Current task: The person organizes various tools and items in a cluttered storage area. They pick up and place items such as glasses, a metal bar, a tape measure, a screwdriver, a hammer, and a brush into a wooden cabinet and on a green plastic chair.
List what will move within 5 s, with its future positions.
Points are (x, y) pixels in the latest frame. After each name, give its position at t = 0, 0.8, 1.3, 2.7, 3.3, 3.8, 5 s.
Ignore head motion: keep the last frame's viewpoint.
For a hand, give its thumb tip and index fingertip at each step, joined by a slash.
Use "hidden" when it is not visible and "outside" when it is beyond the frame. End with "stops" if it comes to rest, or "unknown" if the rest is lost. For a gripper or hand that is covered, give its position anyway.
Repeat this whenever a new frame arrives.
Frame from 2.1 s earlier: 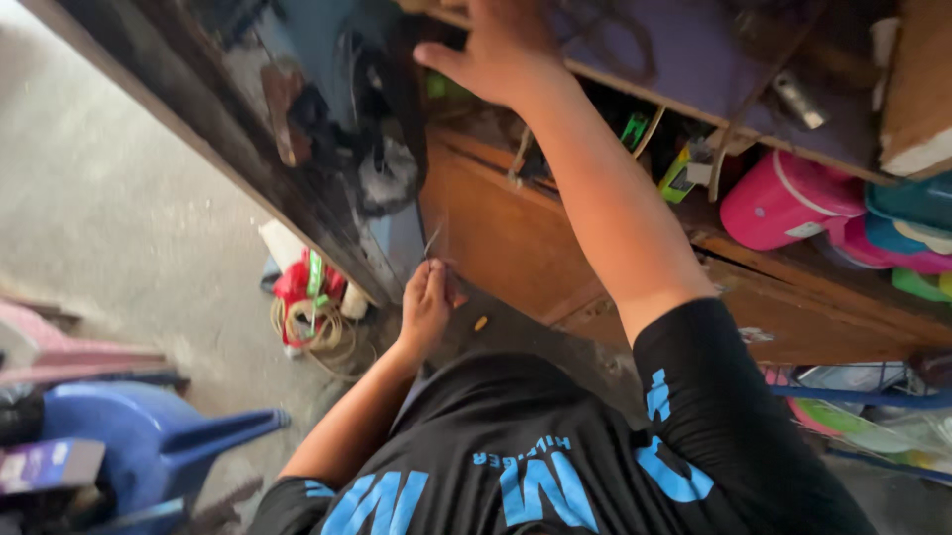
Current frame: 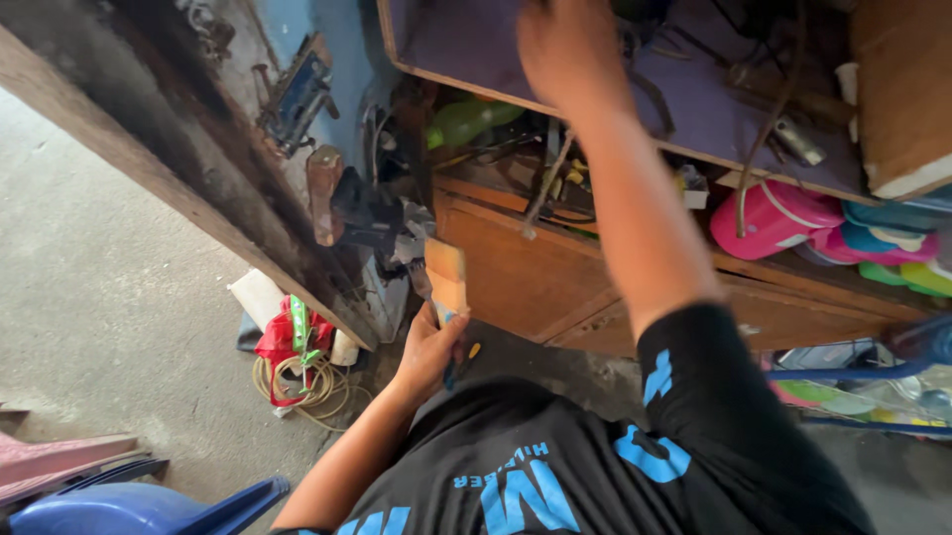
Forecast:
paintbrush and red-handled scraper: (446, 285) (441, 273) (434, 297) (466, 296) (467, 297) (457, 298) (433, 323)
black rubber handlebar grip: hidden outside outside outside (628, 202) (510, 312) (470, 340)
left hand: (464, 312)/(459, 307) (479, 309)/(473, 304) (469, 328)/(457, 309) (505, 334)/(495, 333) (505, 330)/(489, 327) (501, 329)/(492, 311) (479, 349)/(457, 342)

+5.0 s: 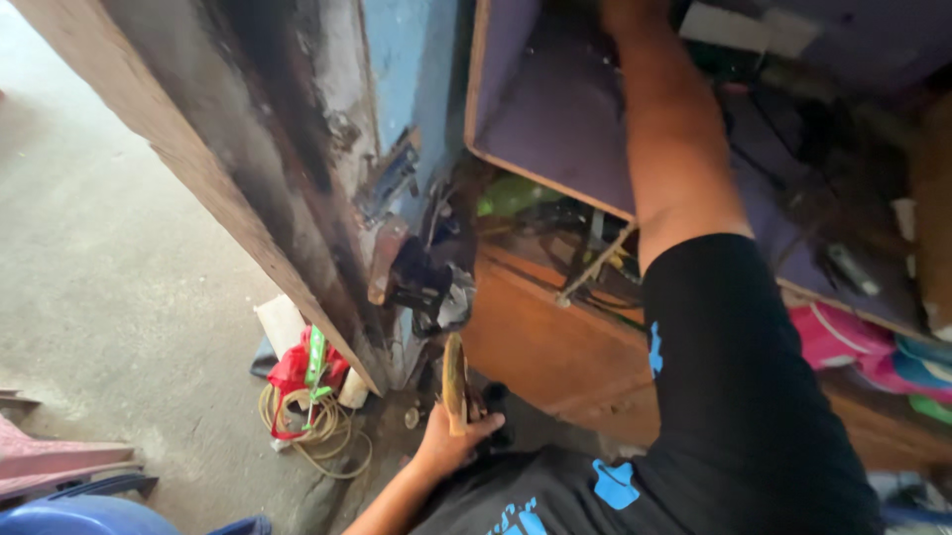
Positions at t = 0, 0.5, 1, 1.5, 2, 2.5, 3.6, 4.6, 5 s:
paintbrush and red-handled scraper: (455, 386) (475, 388) (483, 385) (470, 409) (354, 515) outside outside outside outside
black rubber handlebar grip: (494, 413) (517, 421) (534, 424) (525, 440) (435, 511) outside outside outside outside
black brake lever assembly: hidden hidden (737, 188) (587, 426) (498, 431) (355, 505) (229, 395) (127, 290) outside
left hand: (498, 421)/(476, 409) (520, 428)/(499, 401) (529, 428)/(514, 408) (525, 440)/(495, 393) (424, 509)/(402, 511) outside outside outside outside

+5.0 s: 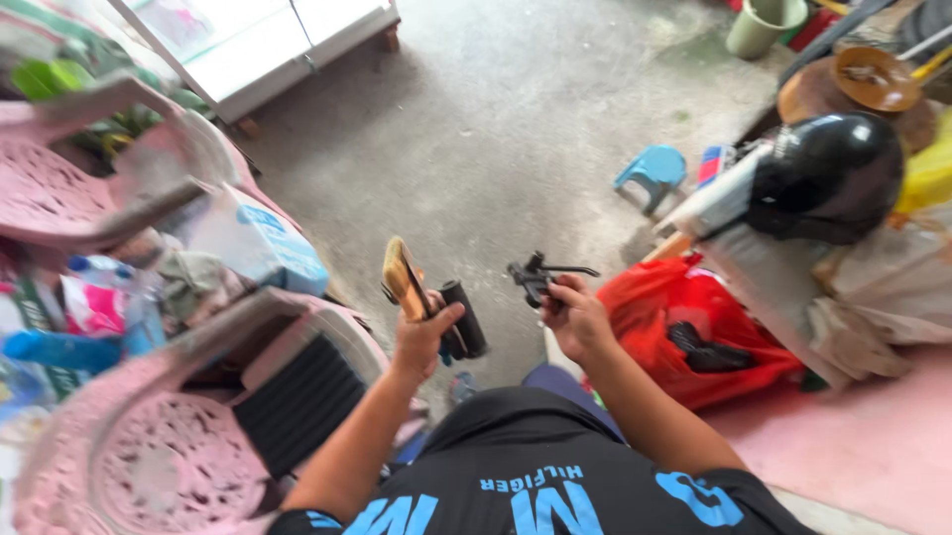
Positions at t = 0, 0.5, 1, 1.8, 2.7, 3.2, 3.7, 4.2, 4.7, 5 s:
paintbrush and red-handled scraper: (405, 282) (377, 210) (481, 27) outside outside outside outside outside outside outside
metal fork: hidden hidden (470, 33) outside outside outside outside outside outside outside
black rubber handlebar grip: (463, 320) (430, 239) (522, 59) outside outside outside outside outside outside outside
black brake lever assembly: (538, 278) (517, 192) (568, 41) outside outside outside outside hidden hidden hidden
left hand: (460, 313)/(441, 307) (425, 228)/(410, 225) (518, 51)/(502, 47) outside outside outside outside outside outside outside
right hand: (557, 290)/(563, 283) (532, 197)/(537, 193) (579, 45)/(584, 43) outside outside outside outside outside outside outside

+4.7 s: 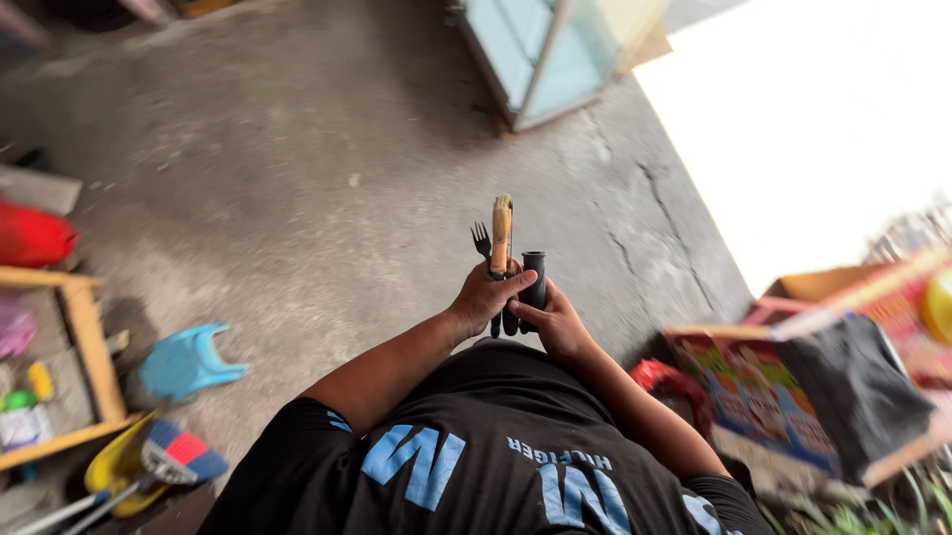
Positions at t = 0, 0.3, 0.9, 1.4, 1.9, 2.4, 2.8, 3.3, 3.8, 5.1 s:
paintbrush and red-handled scraper: (501, 238) (366, 227) (312, 230) (542, 227) (734, 265) (698, 230) (617, 207) (388, 218) (309, 234) (196, 129)
metal fork: (485, 251) (472, 243) (451, 231) (578, 279) (809, 374) hidden hidden hidden hidden hidden
black rubber handlebar grip: (533, 287) (420, 258) (494, 227) (609, 313) (817, 409) (905, 410) (655, 268) (565, 194) (421, 165) (318, 101)
left hand: (534, 274)/(519, 278) (406, 268)/(404, 262) (360, 266)/(359, 253) (549, 276)/(552, 261) (729, 313)/(735, 301) (705, 278)/(706, 264) (641, 247)/(637, 237) (437, 244)/(429, 235) (367, 258)/(355, 246) (250, 134)/(242, 134)
right hand: (512, 303)/(512, 281) (406, 280)/(404, 257) (476, 245)/(490, 238) (590, 310)/(599, 305) (793, 386)/(799, 394) (890, 383)/(893, 397) (658, 265)/(647, 281) (573, 201)/(559, 185) (411, 184)/(419, 164) (326, 110)/(320, 109)

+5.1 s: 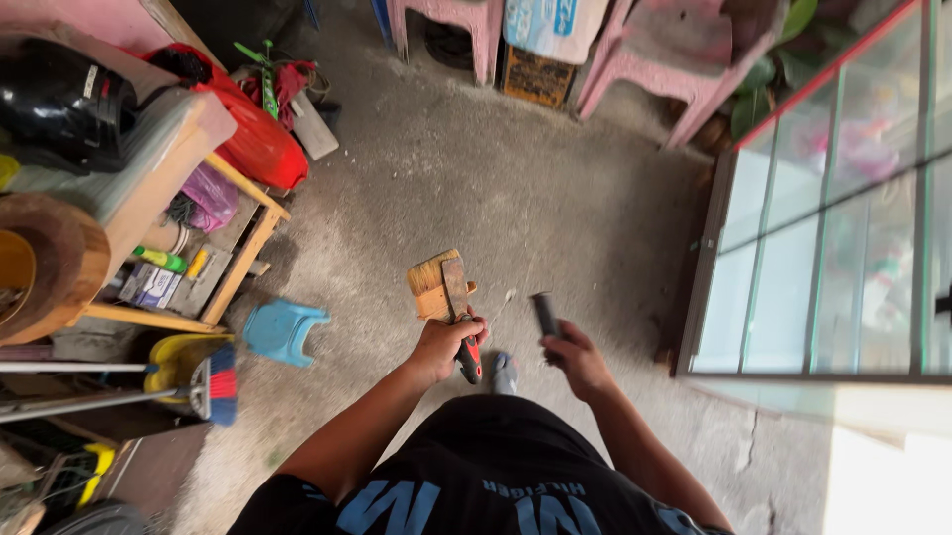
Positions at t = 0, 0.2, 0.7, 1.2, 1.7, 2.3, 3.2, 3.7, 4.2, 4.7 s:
paintbrush and red-handled scraper: (445, 290) (454, 243) (404, 144) (400, 1) outside outside outside outside outside outside
black rubber handlebar grip: (547, 325) (513, 263) (468, 142) (497, 36) outside outside hidden hidden hidden hidden
left hand: (478, 323)/(472, 316) (491, 272)/(485, 269) (442, 155)/(440, 154) (432, 13)/(428, 16) outside outside outside outside outside outside
right hand: (548, 342)/(543, 327) (521, 287)/(515, 259) (473, 155)/(470, 143) (494, 39)/(500, 44) outside outside outside outside outside outside

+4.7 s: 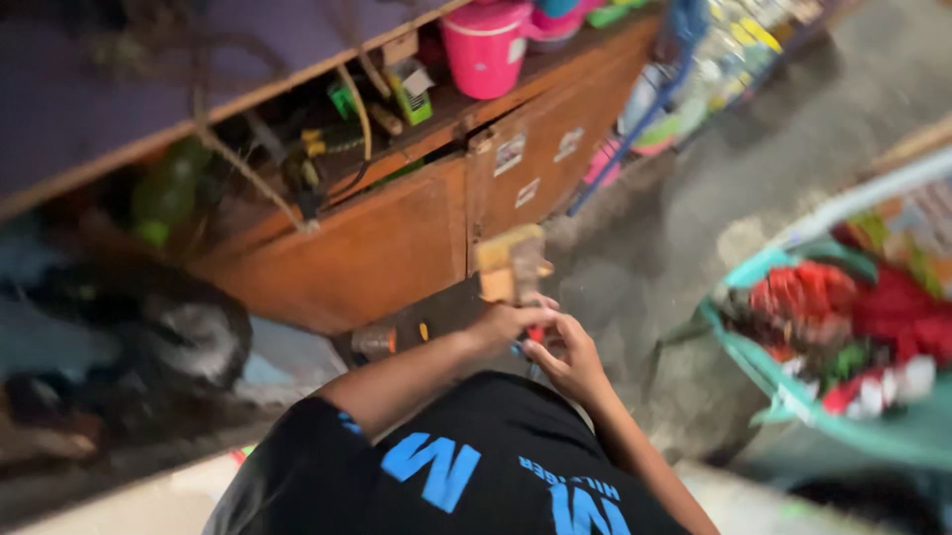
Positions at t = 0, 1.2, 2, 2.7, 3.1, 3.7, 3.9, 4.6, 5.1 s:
paintbrush and red-handled scraper: (515, 269) (328, 418) (303, 408) (367, 285) (341, 379) (364, 448) outside outside outside
knotted piece of rope: (201, 82) (235, 126) (283, 82) (479, 325) (428, 341) (388, 396) (361, 440) outside outside
left hand: (546, 314)/(553, 309) (389, 389)/(382, 392) (361, 361)/(360, 340) (444, 297)/(430, 292) (419, 348)/(405, 348) (409, 416)/(380, 421) (363, 476)/(337, 476) outside outside
right hand: (530, 346)/(537, 323) (267, 68)/(278, 62) (263, 25)/(253, 18) (409, 267)/(387, 272) (409, 321)/(414, 371) (404, 389)/(395, 395) (388, 441)/(379, 450) (282, 533)/(298, 534) (229, 528)/(242, 514)

